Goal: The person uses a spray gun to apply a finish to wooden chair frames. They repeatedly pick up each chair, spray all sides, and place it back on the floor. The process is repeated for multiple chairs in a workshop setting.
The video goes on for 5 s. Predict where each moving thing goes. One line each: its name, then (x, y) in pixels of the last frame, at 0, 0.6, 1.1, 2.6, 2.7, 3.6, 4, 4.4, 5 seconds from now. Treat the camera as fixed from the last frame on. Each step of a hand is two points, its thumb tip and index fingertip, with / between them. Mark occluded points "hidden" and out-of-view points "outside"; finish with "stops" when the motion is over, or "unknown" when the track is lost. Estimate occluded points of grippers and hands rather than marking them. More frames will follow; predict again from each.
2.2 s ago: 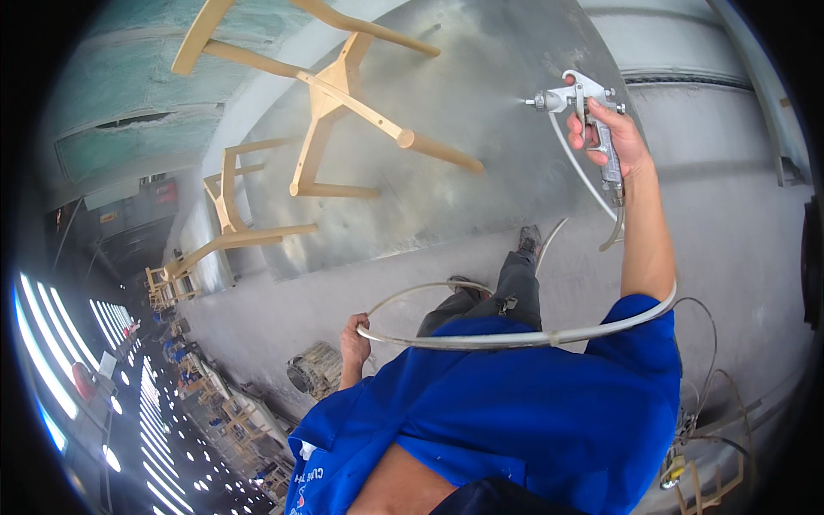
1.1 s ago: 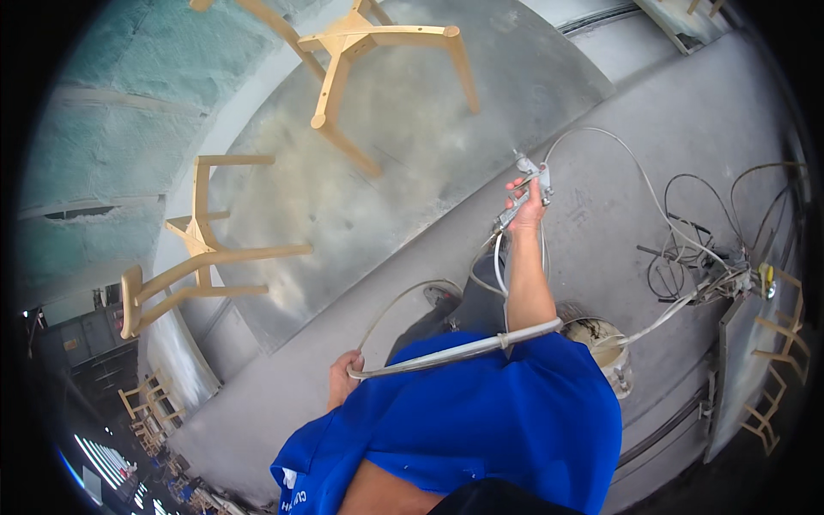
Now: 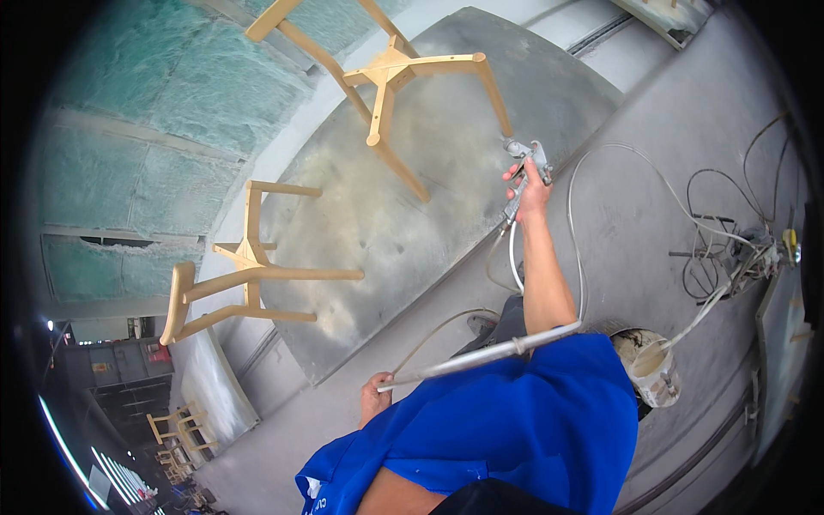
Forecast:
silver spray gun: (532, 167) (514, 140) (501, 196) (368, 235) (368, 246) (377, 56) (398, 86) (360, 232) (318, 289)
wooden chair frame: (249, 256) (249, 256) (249, 256) (249, 256) (249, 256) (249, 256) (249, 256) (257, 243) (251, 233)
white spray hose: (512, 346) (558, 323) (515, 300) (423, 351) (430, 353) (466, 266) (446, 285) (353, 334) (328, 345)
left hand: (391, 377)/(391, 379) (408, 352)/(408, 354) (388, 373)/(389, 373) (334, 397)/(339, 398) (338, 389)/(342, 390) (386, 331)/(385, 324) (372, 332)/(366, 321) (314, 307)/(311, 308) (310, 289)/(314, 289)
right hand: (527, 159)/(520, 157) (512, 138)/(502, 131) (491, 191)/(493, 191) (372, 243)/(370, 234) (371, 252)/(365, 239) (378, 70)/(365, 47) (391, 99)/(389, 73) (353, 244)/(359, 210) (318, 302)/(318, 280)

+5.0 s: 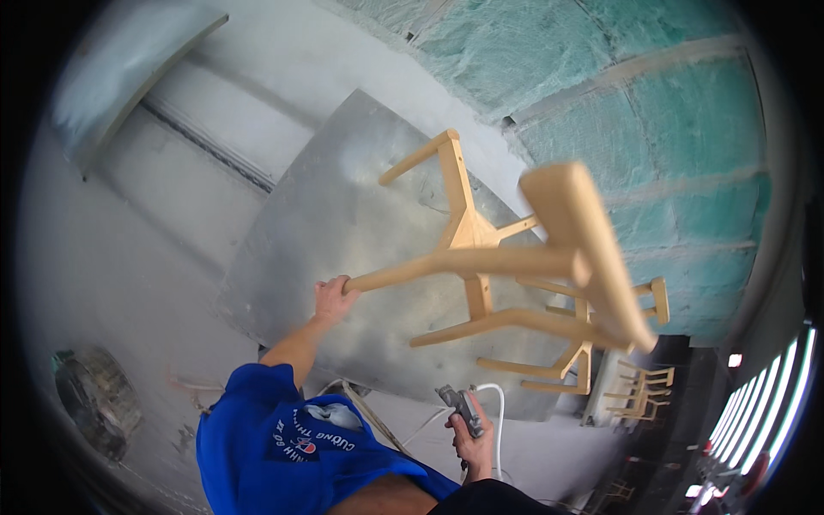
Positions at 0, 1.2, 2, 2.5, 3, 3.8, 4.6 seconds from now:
silver spray gun: (463, 409) (496, 240) (506, 219) (459, 195) (496, 244) (497, 258) (444, 260)
wooden chair frame: (470, 239) (531, 153) (530, 152) (532, 155) (538, 159) (545, 170) (553, 181)
white spray hose: (373, 418) (384, 330) (406, 328) (379, 318) (391, 346) (375, 337) (369, 356)
left hand: (358, 289)/(348, 280) (451, 153)/(447, 129) (480, 137)/(466, 128) (487, 140)/(472, 135) (489, 144)/(474, 140) (475, 166)/(466, 154) (485, 185)/(479, 169)
right hand: (454, 417)/(464, 397) (493, 234)/(505, 236) (492, 214)/(519, 215) (450, 196)/(469, 184) (495, 235)/(506, 237) (501, 251)/(504, 259) (451, 253)/(448, 253)

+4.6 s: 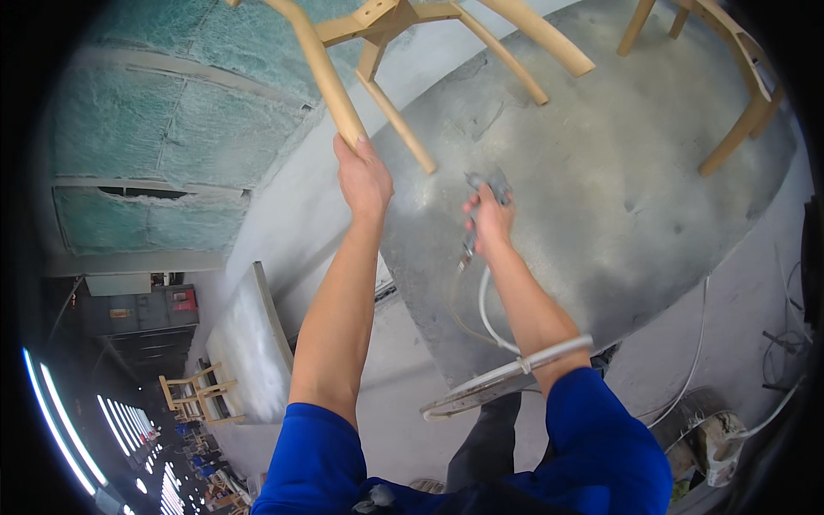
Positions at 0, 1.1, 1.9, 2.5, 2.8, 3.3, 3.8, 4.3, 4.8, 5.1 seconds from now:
silver spray gun: (491, 192) outside (222, 27) hidden hidden hidden hidden hidden (768, 173) (742, 195)
wooden chair frame: (384, 17) outside (398, 8) (452, 31) (488, 84) (521, 91) stops
white spray hose: (524, 364) (686, 251) (538, 263) (684, 456) (737, 398) (777, 398) hidden hidden hidden (798, 317)
left hand: (362, 138)/(350, 137) (408, 150)/(380, 145) (474, 123)/(432, 115) (518, 246)/(490, 237) (507, 273)/(486, 270) (682, 318)/(682, 307) (689, 397)/(681, 391) (733, 406)/(731, 405) (702, 427)/(694, 427) (694, 441)/(691, 438)

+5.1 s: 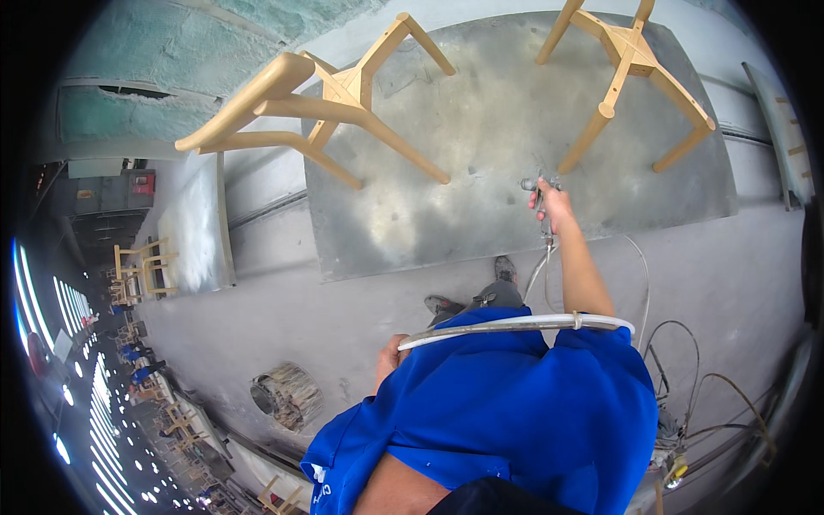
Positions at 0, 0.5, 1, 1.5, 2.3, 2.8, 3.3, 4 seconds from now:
silver spray gun: (543, 193) (536, 174) (521, 172) (514, 109) (508, 218) (428, 273) (431, 266) (351, 280)
white spray hose: (573, 321) (567, 338) (543, 312) (524, 292) (510, 342) (393, 390) (382, 330) (311, 363)
left hand: (411, 344)/(413, 343) (407, 328)/(409, 330) (397, 348)/(398, 347) (390, 337)/(391, 335) (364, 324)/(368, 322) (306, 332)/(307, 330) (272, 323)/(272, 319) (252, 298)/(254, 294)
right hand: (537, 177)/(532, 185) (542, 171)/(528, 160) (520, 162)/(512, 162) (515, 106)/(507, 104) (509, 211)/(502, 214) (436, 282)/(426, 263) (430, 258)/(434, 254) (350, 279)/(351, 269)

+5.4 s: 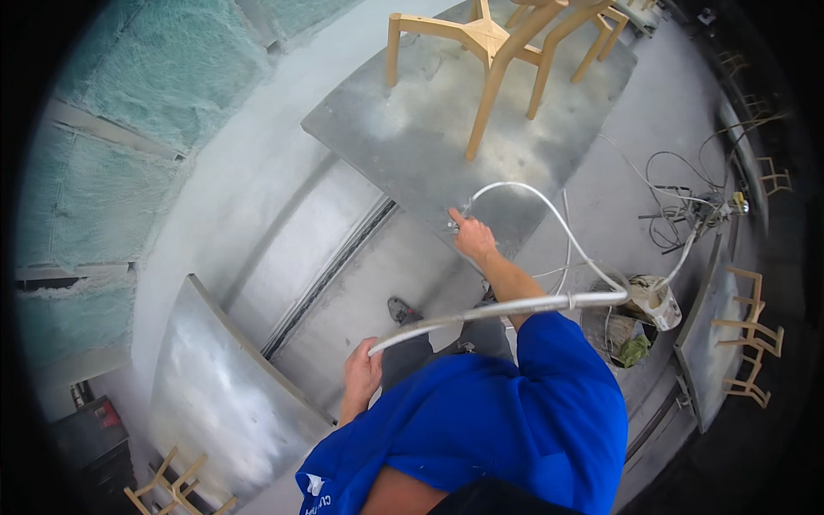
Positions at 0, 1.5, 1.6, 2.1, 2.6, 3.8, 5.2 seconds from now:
silver spray gun: (458, 220) (473, 109) (475, 97) (544, 143) (665, 128) (718, 98) (613, 142)
white spray hose: (560, 301) (521, 289) (516, 284) (559, 291) (654, 303) (709, 255) (695, 207)
left hand: (379, 349)/(376, 342) (356, 311)/(358, 308) (356, 310)/(358, 308) (386, 302)/(385, 299) (517, 285)/(515, 282) (596, 256)/(597, 240) (378, 23)/(383, 14)
right hand: (461, 236)/(453, 209) (476, 130)/(462, 95) (478, 119)/(465, 82) (546, 160)/(538, 127) (659, 149)/(665, 113) (713, 102)/(706, 76) (621, 161)/(601, 129)

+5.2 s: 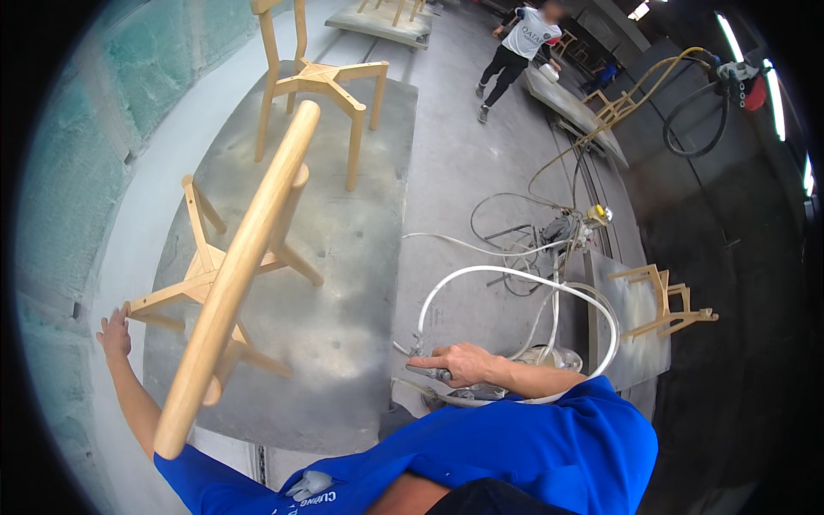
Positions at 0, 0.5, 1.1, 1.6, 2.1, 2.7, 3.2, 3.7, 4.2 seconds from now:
silver spray gun: (427, 363) (418, 356) (438, 305) (464, 261) (479, 250) (448, 291) (410, 213) (408, 170) (342, 147)
wooden chair frame: (212, 277) (220, 274) (226, 358) (289, 303) (262, 193) (254, 194) (235, 251) (240, 273) (246, 232)
white spray hose: (560, 397) (553, 385) (551, 317) (560, 278) (554, 211) (576, 265) (565, 191) (531, 172) (452, 202)
left hand: (123, 327)/(120, 303) (133, 312)/(134, 303) (229, 488)/(216, 483) (367, 398)/(348, 404) (269, 293)/(248, 297) (218, 303)/(207, 307) (284, 383)/(265, 388) (329, 389)/(311, 395) (284, 415)/(263, 426)
right hand: (447, 378)/(405, 361) (443, 368)/(398, 354) (450, 318)/(416, 306) (471, 272)/(448, 252) (480, 261)/(463, 242) (447, 305)/(428, 280) (410, 228)/(386, 197) (409, 178)/(389, 161) (344, 135)/(323, 144)

